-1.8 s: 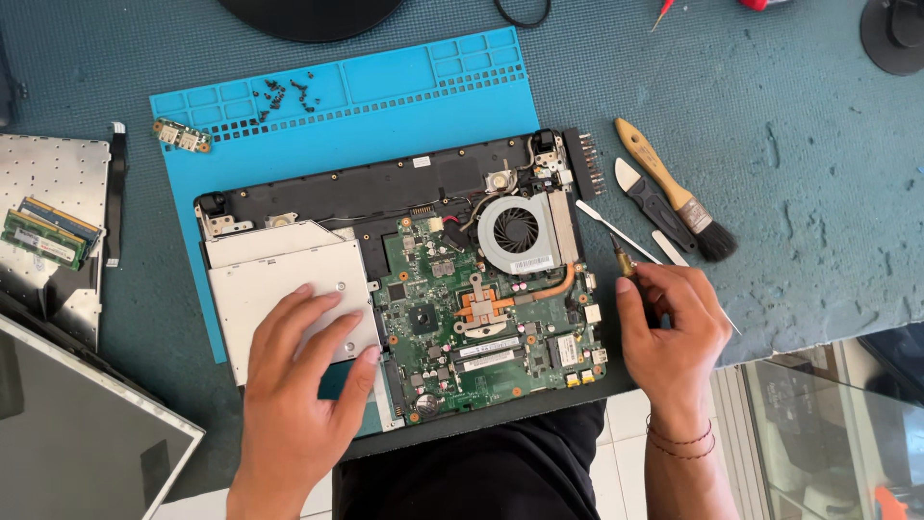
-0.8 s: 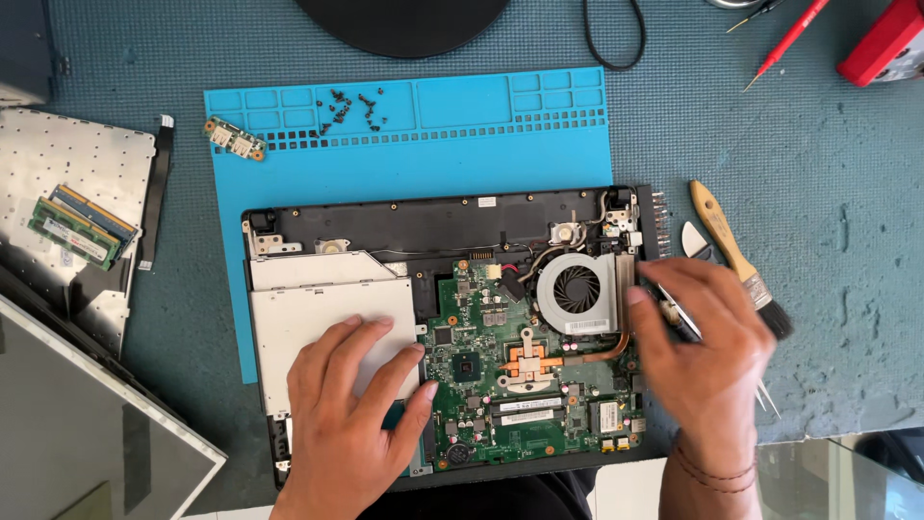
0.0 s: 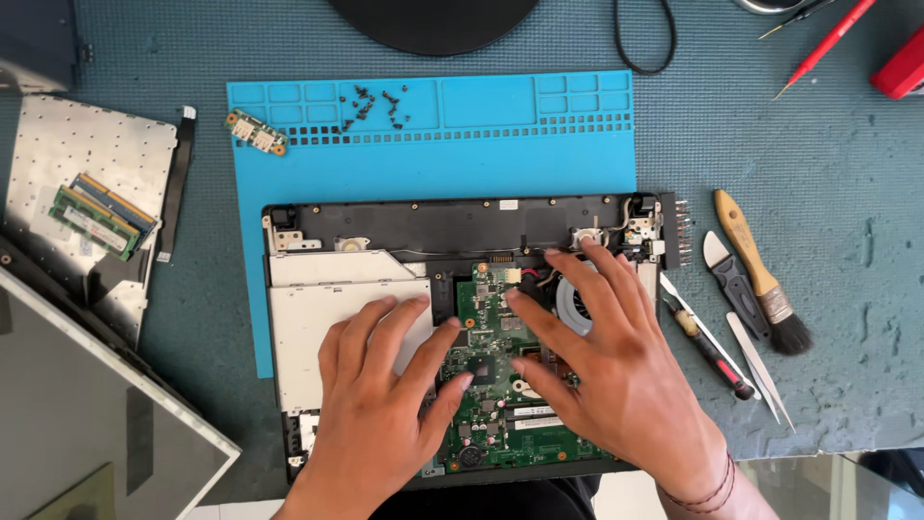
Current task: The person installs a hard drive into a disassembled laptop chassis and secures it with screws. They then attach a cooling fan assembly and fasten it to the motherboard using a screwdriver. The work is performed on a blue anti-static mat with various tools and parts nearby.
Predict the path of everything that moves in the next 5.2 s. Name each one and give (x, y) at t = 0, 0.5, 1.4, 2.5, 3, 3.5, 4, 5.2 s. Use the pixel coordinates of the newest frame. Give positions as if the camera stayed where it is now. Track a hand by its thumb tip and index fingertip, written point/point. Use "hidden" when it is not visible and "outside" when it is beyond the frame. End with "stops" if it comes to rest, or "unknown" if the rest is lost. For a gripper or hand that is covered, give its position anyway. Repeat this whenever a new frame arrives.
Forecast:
left hand: (469, 375)/(456, 326) (405, 391)/(433, 326) (387, 422)/(436, 356) (431, 405)/(447, 350) (444, 407)/(453, 351) (460, 430)/(464, 347) stops
right hand: (513, 358)/(514, 301) (504, 339)/(476, 278) (482, 471)/(457, 404) (556, 510)/(557, 471) (581, 508)/(585, 477) (652, 449)/(675, 445) (661, 447)/(701, 469) (709, 374)/(665, 348)

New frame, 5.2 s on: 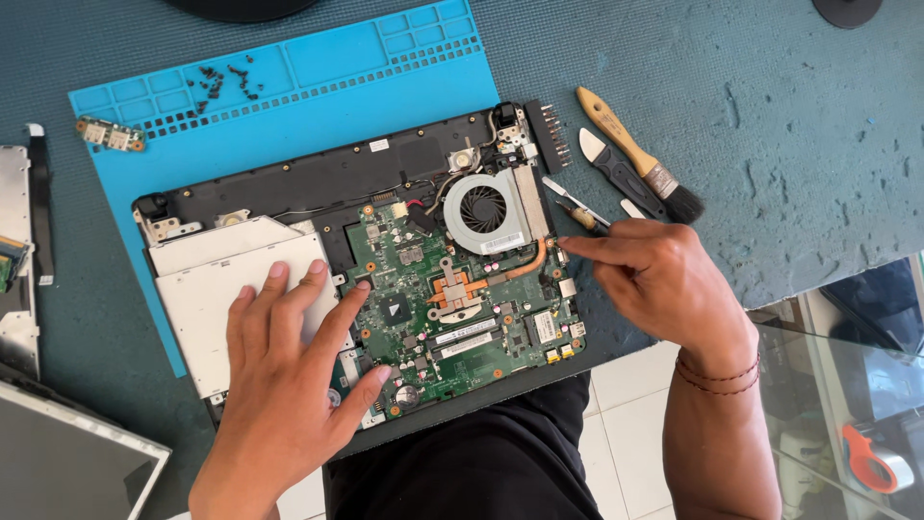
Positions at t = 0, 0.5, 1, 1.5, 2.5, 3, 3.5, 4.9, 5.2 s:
left hand: (383, 371)/(362, 287) (384, 372)/(363, 290) (385, 372)/(363, 288) (384, 368)/(362, 286) (467, 329)/(453, 280) (454, 311)/(457, 283) (480, 299)/(471, 252) stops
right hand: (606, 256)/(562, 243) (570, 272)/(564, 250) (563, 279)/(555, 244) (566, 279)/(556, 242) (561, 306)/(558, 246) (526, 265)/(529, 174) (516, 264)/(520, 164) stops

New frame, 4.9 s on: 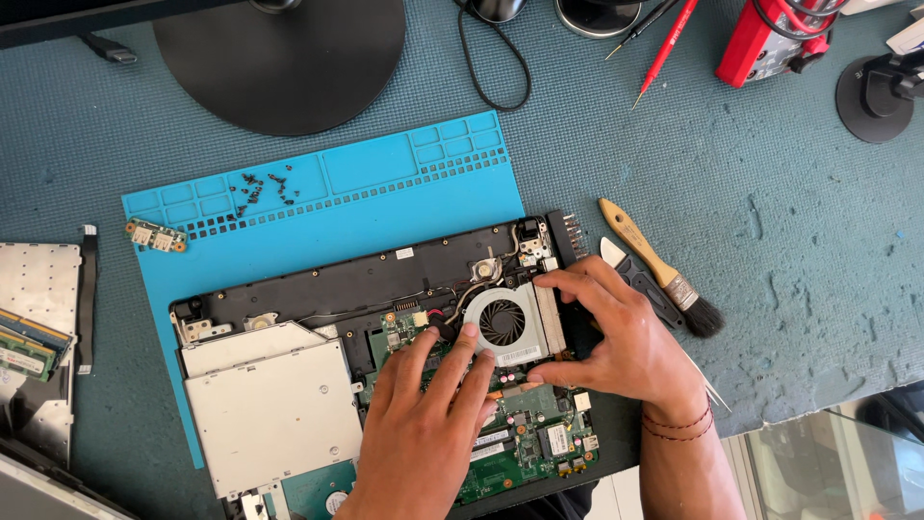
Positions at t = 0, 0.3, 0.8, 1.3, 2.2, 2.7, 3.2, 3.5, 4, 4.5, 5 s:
silver optical drive: (273, 404) (273, 404) (273, 404) (273, 404) (271, 403) (278, 396) (233, 402) (238, 406) (219, 418) (220, 416) (262, 400)
left hand: (496, 405)/(488, 356) (494, 408)/(488, 357) (493, 439)/(477, 380) (353, 429)/(324, 378) (352, 448)/(235, 385) (364, 427)/(214, 372) (322, 433)/(176, 381) (328, 436)/(172, 383) (271, 473)/(129, 389) (286, 475)/(133, 395) (348, 442)/(197, 378)

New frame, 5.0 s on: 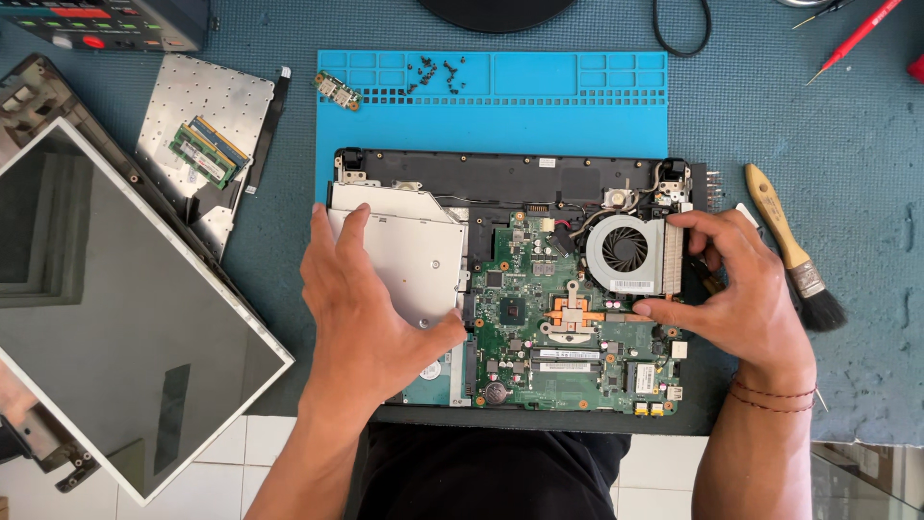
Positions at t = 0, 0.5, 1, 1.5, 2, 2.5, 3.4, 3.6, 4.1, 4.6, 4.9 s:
left hand: (458, 316)/(361, 211) (457, 309)/(364, 208) (461, 310)/(371, 216) (466, 307)/(379, 216) (479, 301)/(388, 215) (476, 301)/(389, 219) (420, 284)/(349, 222) (417, 286)/(356, 228) (438, 288)/(376, 230) (439, 292)/(378, 229) (440, 291)/(385, 230)

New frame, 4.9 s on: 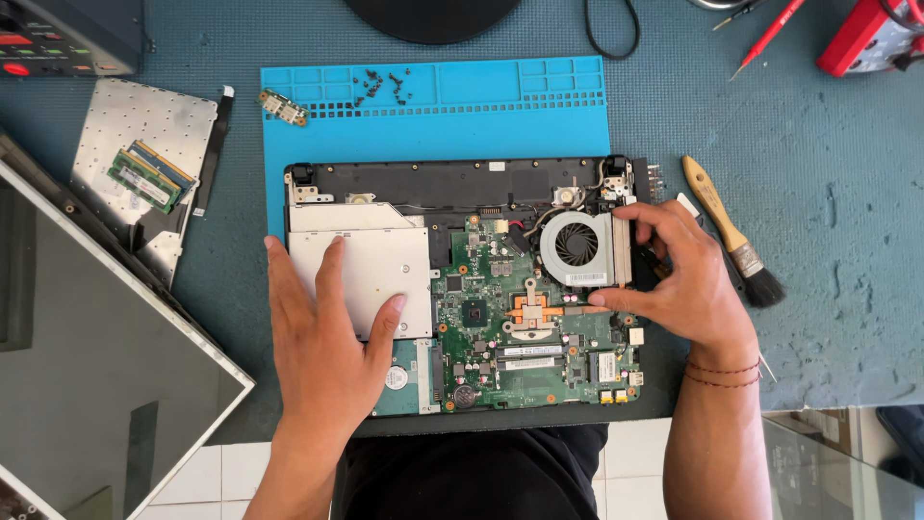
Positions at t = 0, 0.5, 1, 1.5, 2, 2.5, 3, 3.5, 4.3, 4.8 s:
black and red screwdriver: (665, 279) (665, 279) (665, 279) (665, 279) (665, 279) (675, 299) (665, 292) (667, 290) (677, 291) (680, 287)
thin metal spudger: hidden hidden hidden hidden (700, 269) (700, 269) (700, 269) (700, 269) (677, 259) (672, 258)
left hand: (397, 298)/(336, 241) (399, 301)/(348, 244) (452, 321)/(454, 287) (564, 400)/(561, 356) (560, 418)/(559, 353) (565, 415)/(562, 353) (560, 414)/(558, 354) stops
right hand: (591, 301)/(619, 213) (591, 300)/(620, 215) (591, 300)/(620, 216) (594, 302)/(625, 217) (643, 287)/(686, 220) (669, 294)/(687, 277) (669, 282)/(672, 270) (678, 285)/(673, 281) (672, 277)/(682, 283) (677, 274)/(686, 284)

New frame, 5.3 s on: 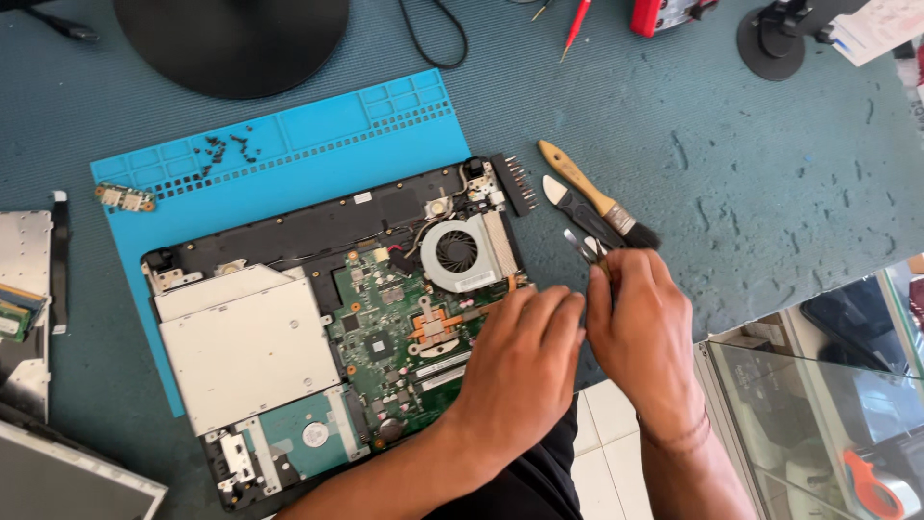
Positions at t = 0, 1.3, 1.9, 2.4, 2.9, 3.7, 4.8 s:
black and red screwdriver: (606, 274) (595, 293) (619, 295) (621, 296) (537, 341) (471, 320) (479, 362)
thin metal spudger: (586, 254) (583, 267) (566, 246) stops
left hand: (585, 331)/(581, 297) (579, 279)/(576, 268) (627, 274)/(543, 223) (615, 305)/(610, 262) (520, 336)/(514, 316) (461, 308)/(459, 308) (470, 380)/(475, 350)
right hand: (598, 272)/(606, 273) (589, 300)/(593, 299) (609, 299)/(591, 281) (609, 292)/(602, 285) (530, 328)/(521, 342) (461, 307)/(458, 324) (462, 339)/(451, 358)

